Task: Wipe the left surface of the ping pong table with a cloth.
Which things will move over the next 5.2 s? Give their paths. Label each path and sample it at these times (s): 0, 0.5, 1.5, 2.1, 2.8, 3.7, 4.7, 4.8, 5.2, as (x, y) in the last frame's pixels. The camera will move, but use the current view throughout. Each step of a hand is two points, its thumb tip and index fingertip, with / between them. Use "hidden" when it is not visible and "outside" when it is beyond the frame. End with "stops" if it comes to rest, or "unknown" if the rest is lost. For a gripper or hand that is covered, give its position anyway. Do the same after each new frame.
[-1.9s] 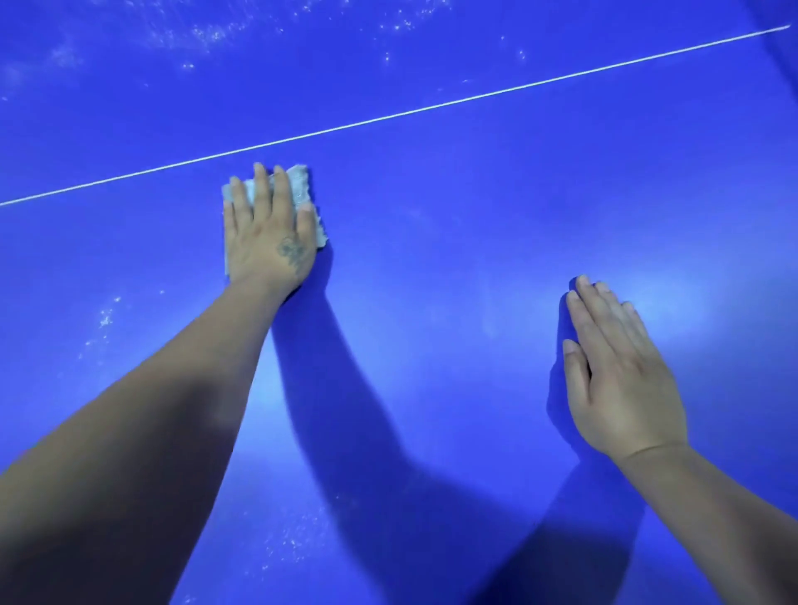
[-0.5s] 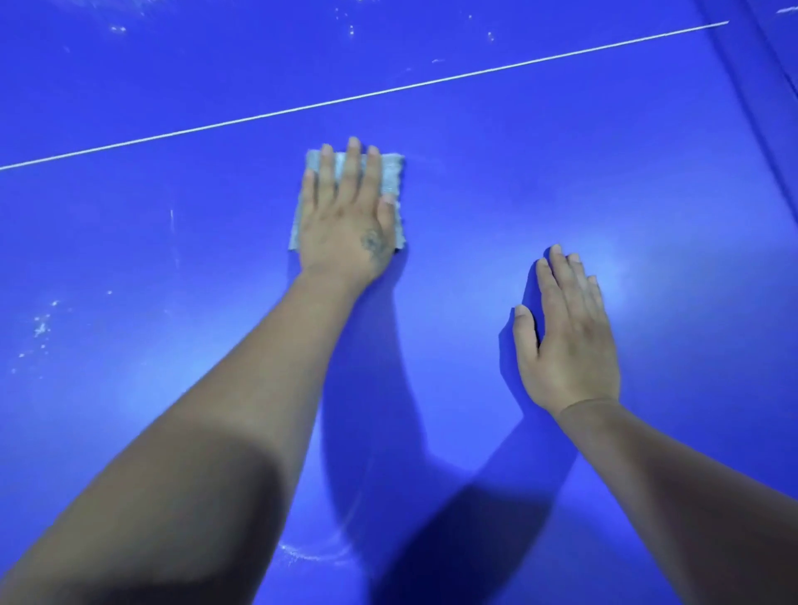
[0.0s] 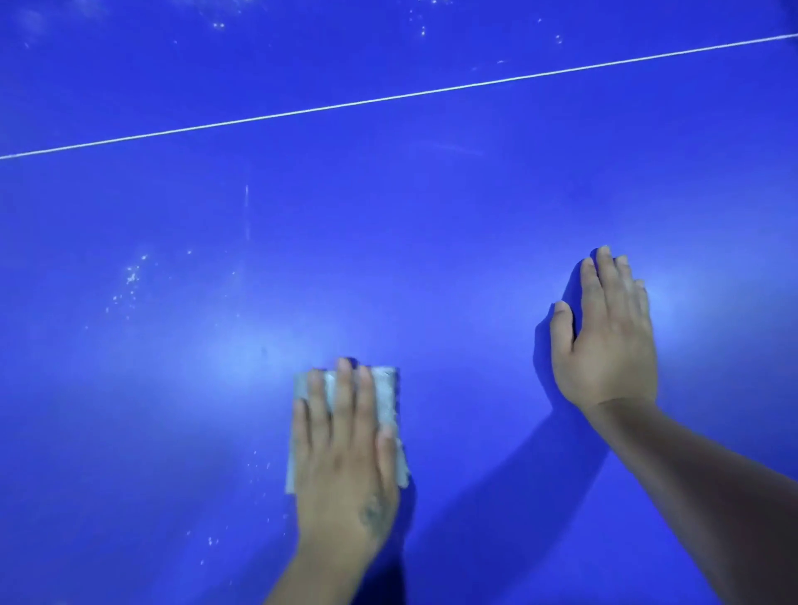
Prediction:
folded light grey cloth: (347, 428) (362, 331) (321, 388) (438, 549) outside (295, 598) (270, 547) (298, 538) (280, 384)
left hand: (379, 427)/(358, 375) (394, 334)/(369, 287) (350, 385)/(317, 343) (483, 554)/(461, 493) outside (329, 589)/(288, 540) (305, 544)/(279, 486) (332, 539)/(313, 480) (304, 389)/(293, 337)
right hand: (571, 303)/(598, 263) (562, 311)/(587, 269) (506, 444)/(505, 387) (507, 444)/(505, 388) (506, 446)/(503, 392) (509, 445)/(506, 389) (487, 431)/(496, 386) (441, 408)/(456, 364) (413, 390)/(429, 345)

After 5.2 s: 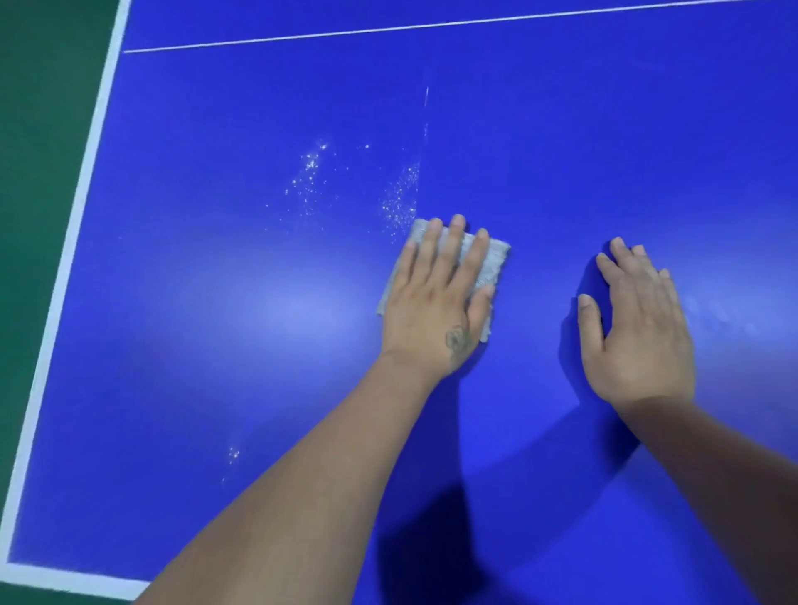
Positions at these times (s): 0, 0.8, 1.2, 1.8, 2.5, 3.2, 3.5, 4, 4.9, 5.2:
folded light grey cloth: (445, 279) (513, 278) (407, 256) (472, 185) (468, 196) (412, 102) (412, 102) (412, 102) (547, 20) (716, 35)
left hand: (479, 282)/(471, 233) (549, 286)/(554, 237) (436, 251)/(419, 207) (505, 187)/(503, 141) (507, 191)/(496, 145) (414, 206)/(373, 169) (366, 230)/(321, 207) (372, 240)/(322, 216) stops
right hand: (595, 295)/(611, 257) (614, 234)/(634, 199) (610, 236)/(628, 202) (613, 237)/(629, 201) (610, 237)/(625, 204) (611, 235)/(626, 205) (611, 231)/(625, 204) (569, 200)/(589, 179) (565, 21)/(570, 44) (720, 48)/(742, 19)

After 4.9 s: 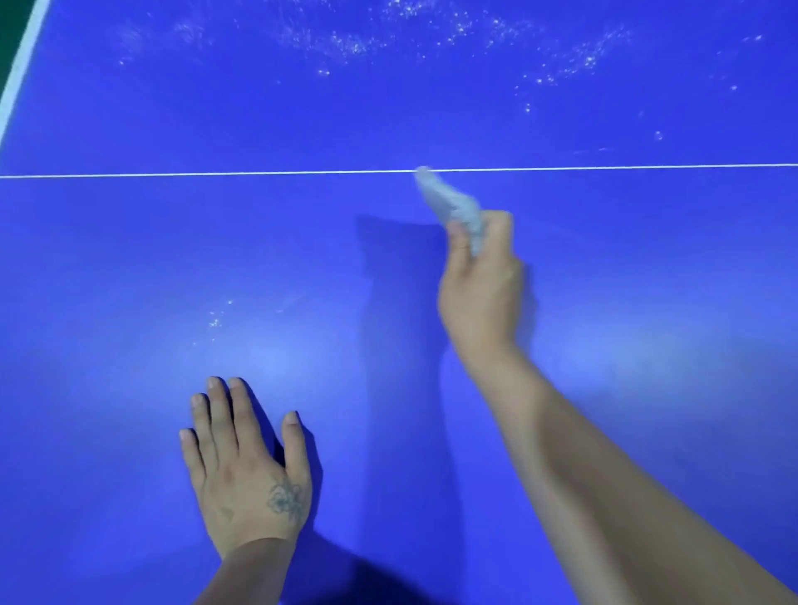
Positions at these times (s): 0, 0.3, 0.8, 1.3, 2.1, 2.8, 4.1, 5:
folded light grey cloth: (454, 210) (608, 229) (569, 252) (349, 208) (362, 238) (246, 444) (234, 408) (163, 541)
left hand: (283, 419)/(225, 388) (284, 419)/(227, 388) (283, 418)/(226, 388) (283, 419)/(228, 387) (272, 420)/(215, 389) (244, 430)/(195, 382) (257, 406)/(248, 354) (194, 536)/(183, 473)
right hand: (469, 222)/(476, 235) (611, 252)/(628, 222) (534, 256)/(554, 216) (308, 223)/(317, 174) (330, 239)/(336, 200) (359, 459)/(370, 402) (452, 438)/(452, 387) (454, 438)/(455, 387)

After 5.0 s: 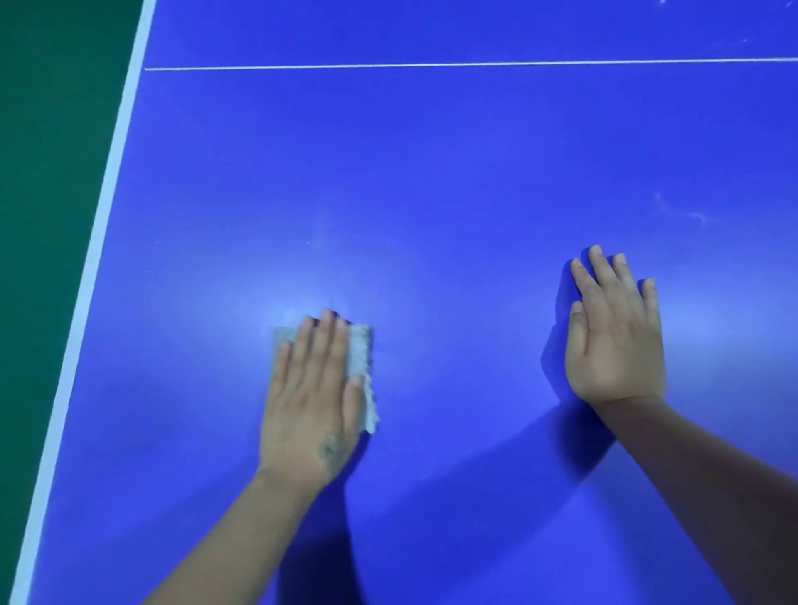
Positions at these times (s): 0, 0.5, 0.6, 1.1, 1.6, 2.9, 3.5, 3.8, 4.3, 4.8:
folded light grey cloth: (324, 378) (411, 262) (435, 305) (331, 401) (497, 429) (299, 600) (346, 388) (295, 548) (245, 345) (338, 417)
left hand: (350, 377)/(336, 326) (440, 256)/(418, 211) (464, 302)/(444, 251) (354, 393)/(321, 349) (535, 430)/(517, 372) (328, 593)/(300, 533) (366, 386)/(349, 333) (328, 551)/(322, 488) (262, 336)/(237, 297) (367, 419)/(360, 363)
right hand: (588, 307)/(586, 266) (587, 307)/(586, 264) (585, 308)/(585, 265) (601, 426)/(607, 376) (608, 456)/(615, 405) (555, 444)/(578, 395) (463, 382)/(496, 338) stops

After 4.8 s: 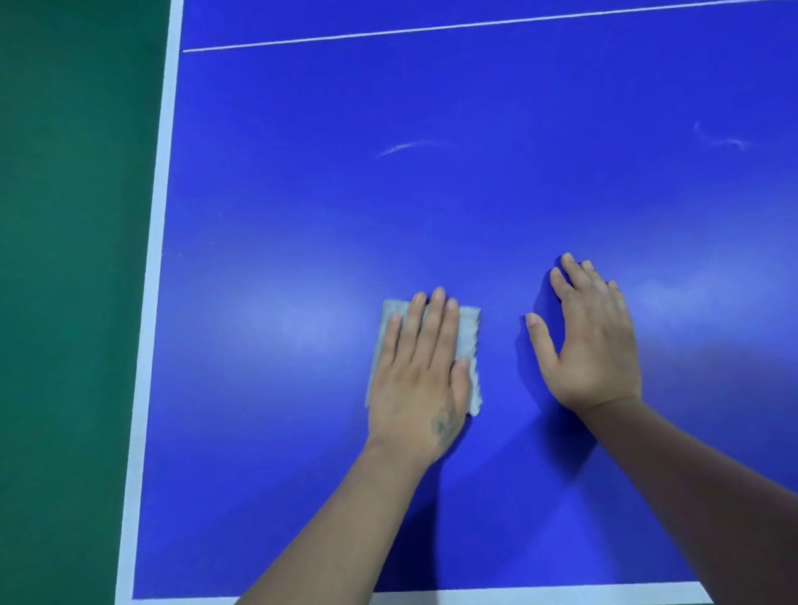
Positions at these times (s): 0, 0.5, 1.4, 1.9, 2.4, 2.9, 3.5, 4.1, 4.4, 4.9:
folded light grey cloth: (425, 357) (356, 242) (459, 182) (349, 250) (408, 111) (335, 175) (361, 76) (323, 160) (299, 76) (257, 235)
left hand: (454, 356)/(440, 304) (378, 225)/(343, 193) (486, 185)/(494, 144) (371, 247)/(348, 206) (432, 93)/(422, 65) (358, 163)/(330, 135) (387, 58)/(373, 28) (344, 145)/(336, 112) (316, 57)/(308, 29) (268, 221)/(250, 189)
right hand: (539, 313)/(563, 274) (501, 215)/(534, 176) (531, 212)/(533, 179) (525, 213)/(532, 180) (471, 163)/(499, 128) (473, 163)/(501, 130) (474, 166)/(499, 129) (472, 166)/(499, 130) (471, 166)/(497, 128) (448, 162)/(473, 132)

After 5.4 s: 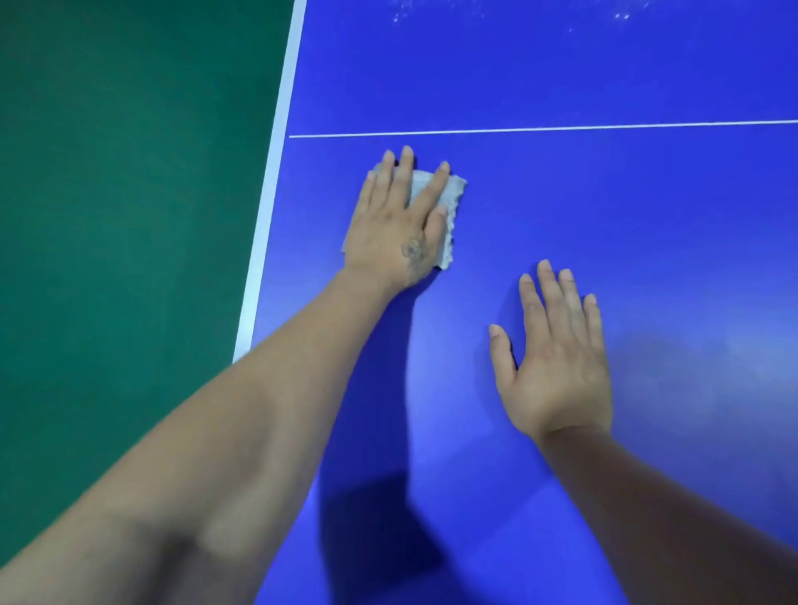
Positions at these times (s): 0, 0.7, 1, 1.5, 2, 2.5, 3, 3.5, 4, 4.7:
folded light grey cloth: (407, 218) (396, 409) (425, 288) (322, 475) (347, 367) outside (350, 457) outside (334, 533) outside
left hand: (437, 207)/(435, 168) (424, 397)/(406, 341) (459, 282)/(454, 236) (340, 461)/(317, 408) (373, 357)/(359, 309) outside/(379, 587) (380, 451)/(366, 395) outside (360, 521)/(347, 461) outside/(500, 596)
right hand: (506, 324)/(539, 276) (505, 324)/(539, 275) (508, 322)/(540, 275) (506, 322)/(540, 276) (507, 328)/(532, 292) (543, 544)/(554, 490) outside/(595, 604) outside/(599, 600) outside/(598, 600) outside/(595, 600)

